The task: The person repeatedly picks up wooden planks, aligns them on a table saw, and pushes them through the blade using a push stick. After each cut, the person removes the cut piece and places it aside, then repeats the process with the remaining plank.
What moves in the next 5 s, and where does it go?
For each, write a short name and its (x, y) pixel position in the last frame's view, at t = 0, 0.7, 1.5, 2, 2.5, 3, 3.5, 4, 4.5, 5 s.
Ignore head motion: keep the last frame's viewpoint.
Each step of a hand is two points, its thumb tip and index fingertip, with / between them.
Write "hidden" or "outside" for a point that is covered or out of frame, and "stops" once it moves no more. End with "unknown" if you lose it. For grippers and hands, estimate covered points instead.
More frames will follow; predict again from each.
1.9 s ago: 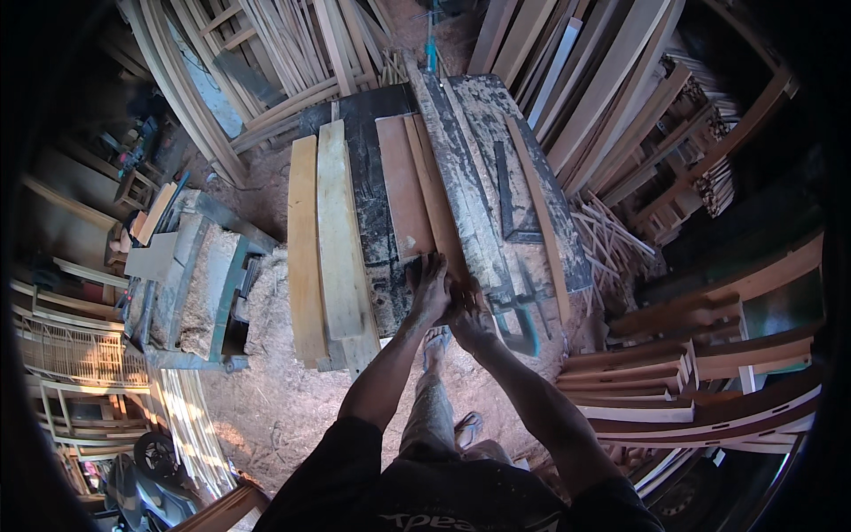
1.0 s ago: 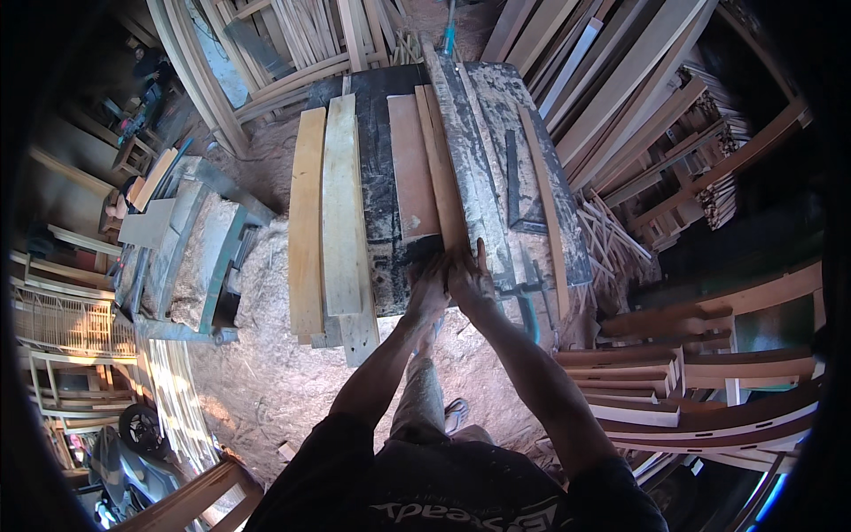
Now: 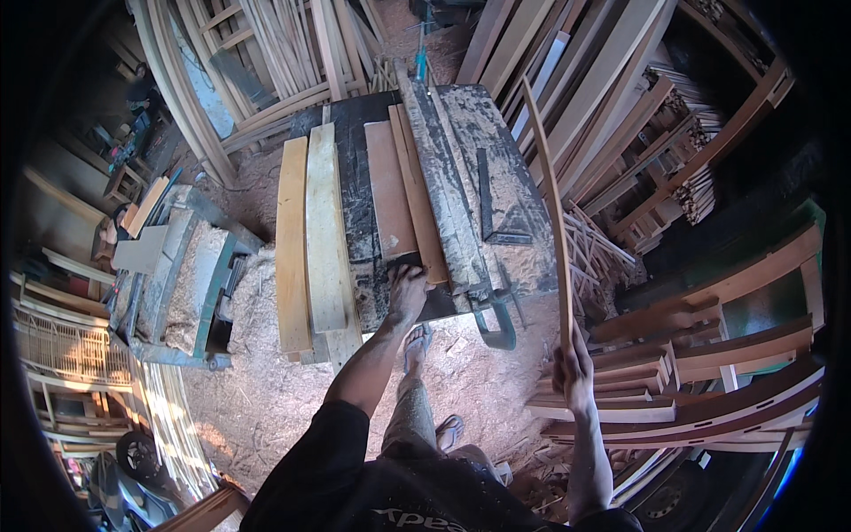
long thin wooden push stick: (557, 219) (489, 401) (485, 402) (475, 385) (480, 387) (480, 382) (477, 383) (474, 374) (472, 367) (471, 361)
brown wooden plank: (416, 192) (416, 194) (416, 194) (415, 188) (416, 187) (420, 190) (419, 187) (417, 179) (417, 174) (416, 172)
left hand: (432, 285)/(427, 271) (427, 281)/(424, 270) (422, 280)/(425, 268) (424, 276)/(425, 264) (427, 275)/(419, 260) (474, 330)/(454, 310) (470, 329)/(452, 313) (467, 321)/(448, 307) (467, 312)/(449, 297) (465, 310)/(448, 294)
right hand: (566, 348)/(565, 326) (518, 511)/(519, 487) (513, 509)/(512, 489) (505, 496)/(504, 482) (507, 495)/(507, 478) (503, 494)/(507, 470) (497, 489)/(498, 463) (496, 487)/(498, 462) (491, 477)/(493, 449) (488, 473)/(490, 445)

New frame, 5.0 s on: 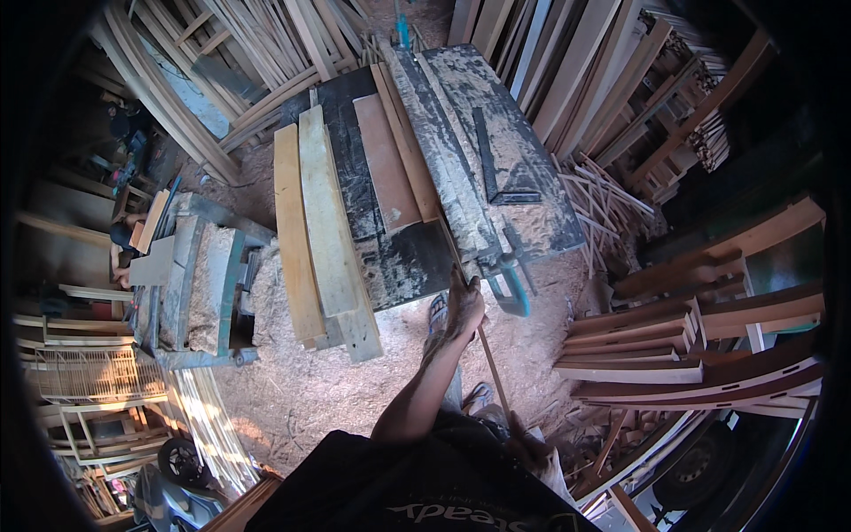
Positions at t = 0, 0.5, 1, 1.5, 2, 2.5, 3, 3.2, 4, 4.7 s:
long thin wooden push stick: (481, 332) (483, 331) (482, 329) (485, 331) (484, 334) (480, 327) (471, 299) (469, 288) (458, 273) (419, 174)
brown wooden plank: (406, 141) (407, 139) (404, 139) (405, 142) (406, 144) (403, 133) (396, 119) (394, 111) (384, 101) (378, 97)
left hand: (476, 277)/(457, 263) (476, 275)/(458, 261) (465, 265)/(467, 271) (468, 272)/(465, 272) (477, 299)/(463, 287) (467, 275)/(457, 263) (462, 260)/(454, 243) (458, 243)/(453, 230) (446, 396)/(444, 389) (398, 414)/(400, 411)
right hand: (508, 448)/(510, 418) (515, 440)/(516, 415) (514, 437)/(517, 408) (517, 451)/(515, 430) (516, 439)/(515, 420) (508, 423)/(510, 403) (498, 397)/(498, 375) (493, 380)/(493, 354) (478, 339)/(474, 319) (432, 196)/(428, 207)

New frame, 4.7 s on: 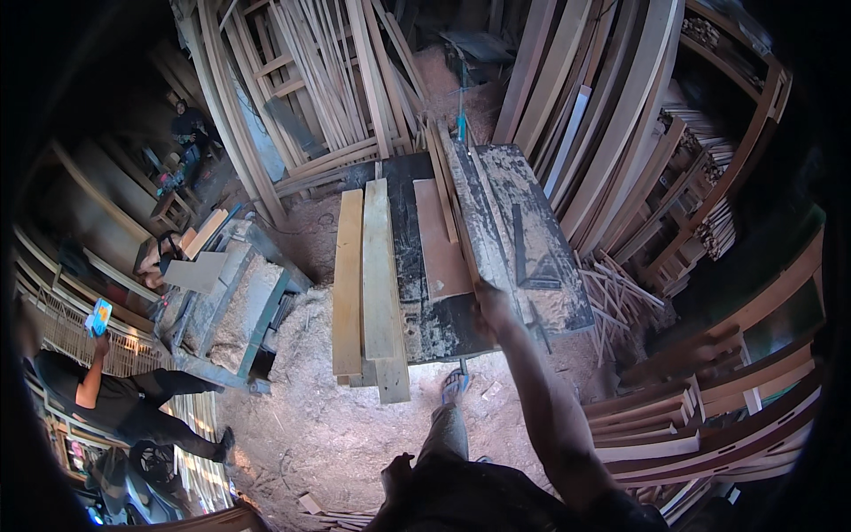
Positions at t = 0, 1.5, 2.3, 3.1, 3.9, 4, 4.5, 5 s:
long thin wooden push stick: (468, 253) (423, 284) (439, 272) (497, 319) (585, 171) (579, 174) (565, 245) (538, 276)
brown wooden plank: (441, 184) (381, 211) (387, 199) (425, 269) (410, 61) hidden hidden hidden
left hand: (409, 459)/(411, 457) (392, 322)/(392, 323) (413, 279)/(410, 278) (431, 349)/(432, 338) (421, 81)/(394, 85) (408, 101)/(396, 91) (398, 351)/(362, 340) (400, 328)/(366, 316)
right hand: (476, 272)/(471, 281) (494, 349)/(488, 348) (519, 385)/(506, 360) (561, 439)/(553, 424) (592, 343)/(594, 330) (591, 337)/(592, 325) (583, 340)/(590, 325) (577, 341)/(590, 327)

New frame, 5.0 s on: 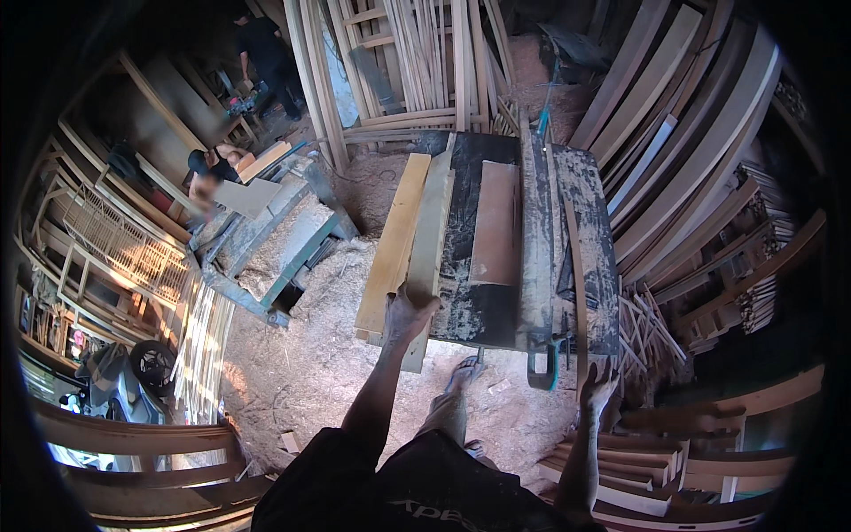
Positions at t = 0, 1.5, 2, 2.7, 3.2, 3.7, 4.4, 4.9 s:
pale wide wooden plank: (428, 233) (496, 336) (497, 360) (508, 355) (494, 369) (488, 374) (494, 342) (498, 320)
left hand: (433, 301)/(403, 280) (497, 446)/(485, 419) (482, 459)/(476, 456) (482, 412)/(484, 381) (476, 445)/(469, 420) (482, 390)/(475, 366) (496, 338)/(488, 317) (499, 315)/(491, 295)
right hand: (596, 366)/(612, 357) (496, 465)/(511, 432) (501, 476)/(506, 462) (523, 486)/(519, 456) (490, 483)/(493, 477) (490, 480)/(481, 485) (496, 431)/(493, 437) (498, 407)/(497, 415)

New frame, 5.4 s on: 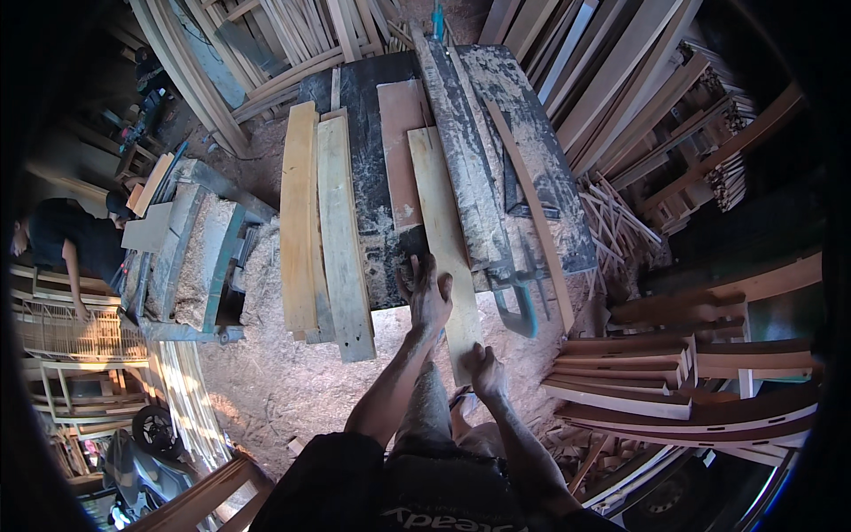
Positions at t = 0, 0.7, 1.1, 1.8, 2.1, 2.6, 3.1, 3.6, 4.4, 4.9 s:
long thin wooden push stick: (537, 210) (537, 210) (537, 210) (537, 210) (537, 210) (557, 205) (473, 331) (499, 411) (491, 382) (488, 354)
pale wide wooden plank: (445, 247) (437, 208) (437, 205) (434, 187) (435, 180) (434, 173) (432, 172) (432, 179) (428, 160) (425, 141)
left hand: (447, 276)/(428, 255) (439, 229)/(422, 206) (452, 336)/(442, 287) (442, 304)/(438, 260) (441, 294)/(435, 247) (440, 286)/(434, 238) (439, 284)/(431, 249) (436, 279)/(430, 243) (431, 262)/(427, 227) (427, 239)/(423, 205)
right hand: (478, 346)/(479, 356) (468, 291)/(469, 299) (466, 288)/(468, 302) (465, 329)/(476, 307) (573, 346)/(581, 333) (566, 323)/(580, 293) (520, 488)/(517, 459) (523, 509)/(526, 485) (512, 498)/(515, 473) (514, 467)/(511, 444)

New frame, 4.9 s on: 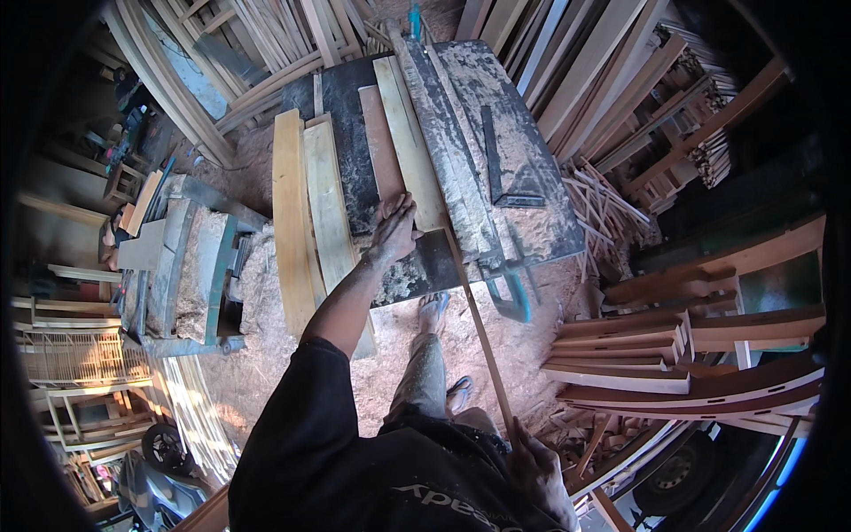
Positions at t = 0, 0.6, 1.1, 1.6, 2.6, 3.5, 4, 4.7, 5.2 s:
long thin wooden push stick: (484, 340) (479, 331) (477, 317) (471, 298) (399, 57) (411, 105) (366, 136) (513, 130) (519, 148)
pale wide wooden plank: (410, 141) (405, 134) (402, 121) (398, 102) (376, 72) (344, 71) (337, 115) (339, 116) (333, 123)
left hand: (418, 235)/(412, 203) (449, 255)/(423, 238) (471, 280)/(449, 255) (458, 246)/(443, 227) (278, 138)/(290, 103) (280, 162)/(279, 151) (366, 190)/(348, 182) (365, 199)/(366, 178) (338, 212)/(352, 200)
right hand: (519, 448)/(514, 426) (508, 434)/(509, 407) (501, 419)/(498, 384) (486, 362)/(485, 334) (411, 69)/(404, 81) (437, 118)/(438, 125) (496, 263)/(468, 229) (574, 240)/(573, 222) (554, 245)/(559, 226)

